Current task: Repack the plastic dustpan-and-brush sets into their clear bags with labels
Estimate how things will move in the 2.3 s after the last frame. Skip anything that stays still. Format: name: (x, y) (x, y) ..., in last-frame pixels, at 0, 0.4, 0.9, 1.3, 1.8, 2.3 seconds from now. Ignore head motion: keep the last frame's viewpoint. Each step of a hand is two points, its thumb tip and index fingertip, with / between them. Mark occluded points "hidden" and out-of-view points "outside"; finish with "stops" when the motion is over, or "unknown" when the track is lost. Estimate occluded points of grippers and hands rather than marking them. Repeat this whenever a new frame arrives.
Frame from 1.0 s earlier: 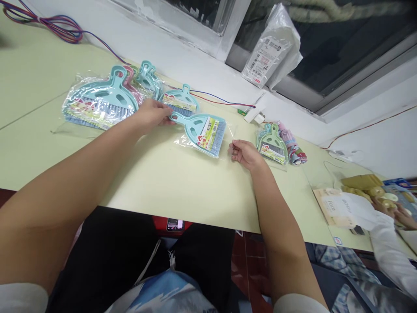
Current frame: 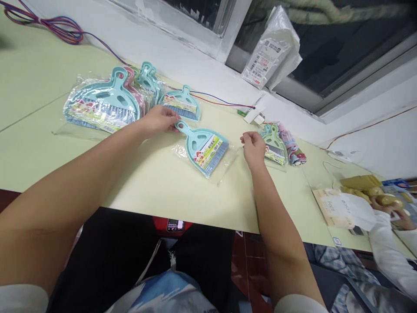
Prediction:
bagged blue dustpan-and-brush set: (205, 150) (198, 159) (200, 150) (206, 143) (218, 135) (204, 127)
left hand: (183, 123)/(181, 121) (185, 125)/(184, 126) (192, 124)/(188, 128) (195, 130)/(190, 131) (198, 151)/(200, 142) (169, 99)/(163, 105)
right hand: (243, 136)/(242, 137) (186, 134)/(192, 134) (189, 124)/(197, 124) (202, 119)/(210, 116) (221, 113)/(229, 110) (206, 105)/(216, 102)

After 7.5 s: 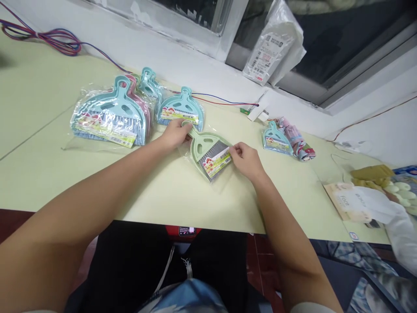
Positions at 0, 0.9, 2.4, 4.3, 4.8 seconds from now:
green dustpan: (210, 154) (215, 142) (245, 132) (199, 130) (200, 129)
green brush with gray bristles: (210, 154) (214, 140) (245, 131) (199, 129) (199, 128)
colorful paper label: (218, 163) (222, 147) (252, 137) (235, 147) (235, 147)
clear plastic bag: (211, 160) (211, 146) (193, 127) hidden hidden
left hand: (193, 124)/(193, 127) (197, 137)/(196, 112) (175, 122)/(172, 102) (193, 118)/(189, 113) (194, 118)/(189, 115)
right hand: (232, 146)/(232, 151) (231, 142)/(232, 142) (256, 141)/(257, 137) unknown

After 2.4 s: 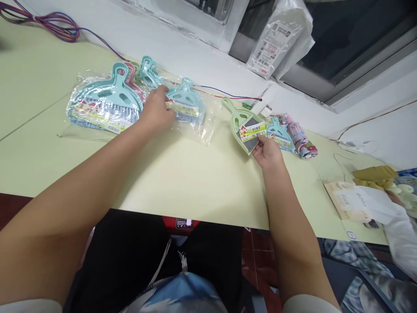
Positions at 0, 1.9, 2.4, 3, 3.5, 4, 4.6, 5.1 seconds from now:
green dustpan: (246, 127) (199, 123) (201, 122) (206, 136) (214, 146) (218, 153) (216, 163) (216, 163)
green brush with gray bristles: (246, 126) (198, 121) (199, 121) (205, 138) (215, 147) (219, 158) (221, 163) (225, 165)
colorful paper label: (252, 131) (231, 137) stops
clear plastic bag: (192, 118) hidden hidden (181, 107) stops
left hand: (175, 114)/(172, 93) (193, 109)/(188, 105) (193, 109)/(189, 106) (203, 119)/(200, 117) (216, 124)/(216, 119) (230, 143)/(225, 125) (226, 139)/(226, 132) (224, 141)/(228, 135)

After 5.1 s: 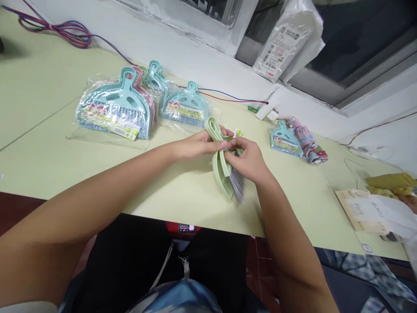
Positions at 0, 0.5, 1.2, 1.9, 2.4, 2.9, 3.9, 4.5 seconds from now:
green dustpan: (222, 168) (223, 170) (208, 130) (199, 173) (197, 179) (197, 178) (203, 172) (203, 172)
green brush with gray bristles: (231, 170) (231, 169) (263, 151) (244, 166) stops
left hand: (231, 146)/(234, 140) (224, 148)/(228, 138) (195, 105)/(197, 110) (199, 139)/(200, 130) (189, 115)/(183, 114) (200, 138)/(188, 138) (194, 121)/(195, 118) (190, 117)/(193, 115)
right hand: (225, 153)/(227, 153) (224, 154)/(227, 152) (263, 144)/(265, 142) (245, 154)/(246, 154) (246, 141)/(259, 145) (250, 140)/(262, 148) (251, 141)/(253, 140) (247, 149)/(247, 150)

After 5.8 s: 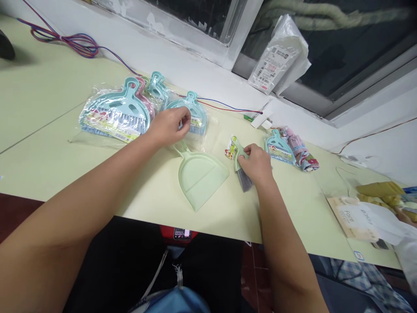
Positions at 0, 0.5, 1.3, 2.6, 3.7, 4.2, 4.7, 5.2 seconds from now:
green dustpan: (200, 177) (200, 177) (200, 177) (210, 183) (213, 180) (220, 177) stops
green brush with gray bristles: (241, 167) (234, 164) (225, 169) (212, 182) (214, 179) (219, 175) stops
colorful paper label: (231, 147) (231, 147) (231, 147) (231, 147) (231, 147) (231, 146) (242, 146) (242, 146)
left hand: (187, 125)/(190, 123) (182, 118)/(175, 126) (187, 132)/(177, 139) (208, 157)/(206, 154) (205, 156)/(207, 151) stops
right hand: (243, 157)/(243, 152) (235, 156)/(234, 149) (223, 159)/(220, 154) (209, 168)/(207, 162) (212, 167)/(210, 162) (234, 152)/(231, 150) (243, 155)/(241, 152) (241, 156)/(242, 153)

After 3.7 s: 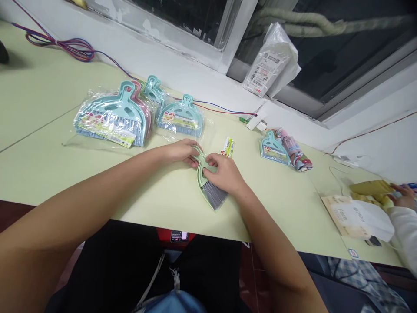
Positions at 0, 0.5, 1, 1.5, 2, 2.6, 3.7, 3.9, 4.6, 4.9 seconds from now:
green dustpan: (210, 182) (216, 179) (218, 180) (218, 181) (218, 181) (218, 167) (213, 151) (212, 150) (214, 153) (216, 156)
green brush with gray bristles: (210, 181) (215, 176) (215, 177) (216, 177) (216, 177) (216, 165) (212, 149) (212, 149) (214, 151) (215, 154)
colorful paper label: (228, 148) (226, 147) (237, 147) (237, 147) (238, 145) (236, 143) (217, 147) (217, 147) (220, 151) (221, 157)
left hand: (201, 158)/(203, 153) (200, 157)/(204, 154) (199, 158)/(203, 155) (198, 159)/(204, 156) (199, 158)/(204, 156) (199, 147)/(203, 143) (194, 139)/(197, 135) stops
right hand: (208, 169)/(206, 164) (230, 153)/(227, 151) (239, 157)/(237, 153) (237, 157)/(238, 155) (245, 147)/(245, 147) (240, 145)/(238, 141) (225, 161)/(218, 158) (220, 162)/(216, 159) (221, 158)/(215, 152) (220, 160)/(216, 148)

